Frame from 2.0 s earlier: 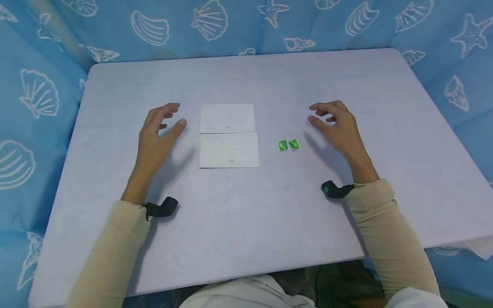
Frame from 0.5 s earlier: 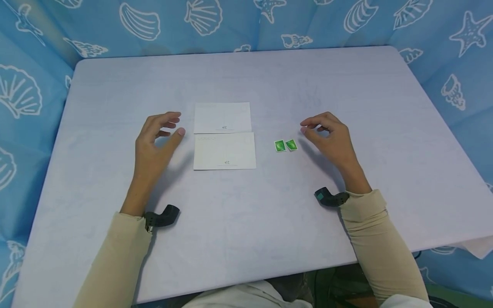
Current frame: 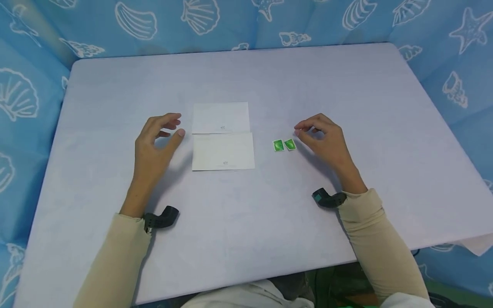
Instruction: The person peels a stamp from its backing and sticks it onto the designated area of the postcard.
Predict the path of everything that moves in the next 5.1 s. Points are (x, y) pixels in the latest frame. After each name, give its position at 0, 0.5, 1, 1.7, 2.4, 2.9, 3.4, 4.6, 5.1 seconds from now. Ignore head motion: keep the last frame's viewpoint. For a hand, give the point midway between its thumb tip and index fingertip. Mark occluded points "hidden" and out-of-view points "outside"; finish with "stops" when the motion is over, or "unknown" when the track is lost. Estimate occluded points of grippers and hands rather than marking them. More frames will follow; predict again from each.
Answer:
left hand: (189, 125) (189, 125) (188, 126) (190, 125) (190, 128) (191, 129) (192, 128) (195, 132) (196, 133)

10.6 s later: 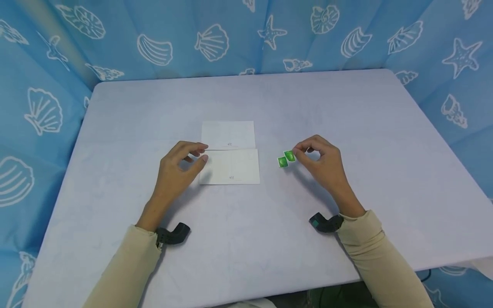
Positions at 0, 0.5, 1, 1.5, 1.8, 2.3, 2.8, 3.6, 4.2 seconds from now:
green postage stamp: (290, 156) (290, 156) (288, 157) (287, 158) (285, 158) (284, 159) (282, 160) (272, 165) (261, 169)
right hand: (296, 151) (296, 152) (295, 152) (294, 153) (292, 153) (291, 153) (289, 154) (278, 158) (267, 162)

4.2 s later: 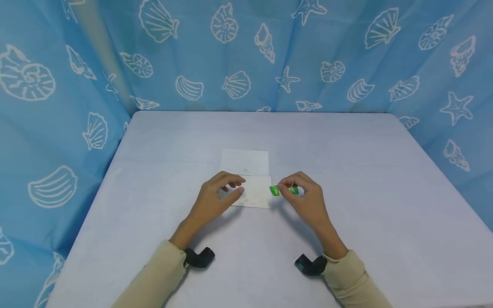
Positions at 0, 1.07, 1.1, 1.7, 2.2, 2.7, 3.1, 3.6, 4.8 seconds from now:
green postage stamp: (275, 191) (258, 197) (258, 197) (254, 196) (256, 189) (258, 192) (256, 192) (256, 195) (257, 198)
left hand: (247, 185) (257, 194) (257, 194) (255, 193) (254, 191) (258, 191) stops
right hand: (281, 184) (265, 191) (264, 192) (261, 193) (265, 191) (267, 191) (262, 194) (262, 196) (274, 189)

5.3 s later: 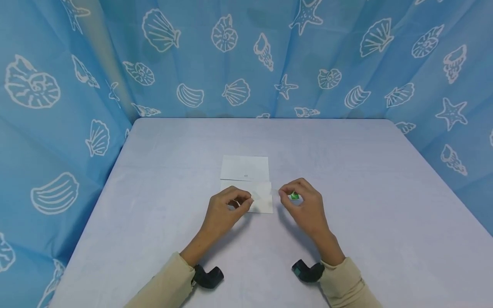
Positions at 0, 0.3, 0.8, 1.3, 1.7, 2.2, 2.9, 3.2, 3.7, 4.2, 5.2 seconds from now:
green postage stamp: (256, 201) (255, 201) (255, 202) (254, 199) (258, 200) (260, 199) (265, 189) (267, 185) (269, 172) (270, 162) (262, 159)
translucent white stamp backing: (276, 194) (277, 199) (279, 204) hidden hidden hidden hidden (276, 212) (276, 212) (276, 212) hidden
left hand: (256, 198) (256, 198) (256, 199) (253, 200) (254, 201) (256, 202) (225, 172) (225, 170) (230, 172) stops
right hand: (283, 191) (285, 194) (288, 199) (275, 191) (265, 197) (266, 197) (272, 187) (273, 183) (275, 171) (275, 162) (268, 159)

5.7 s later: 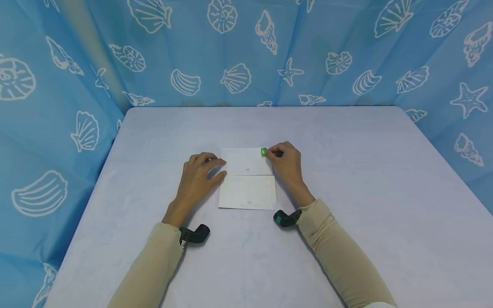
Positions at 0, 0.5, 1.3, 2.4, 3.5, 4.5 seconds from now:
right hand: (270, 152) (270, 153) (264, 152) (264, 159) (272, 161) (286, 178)

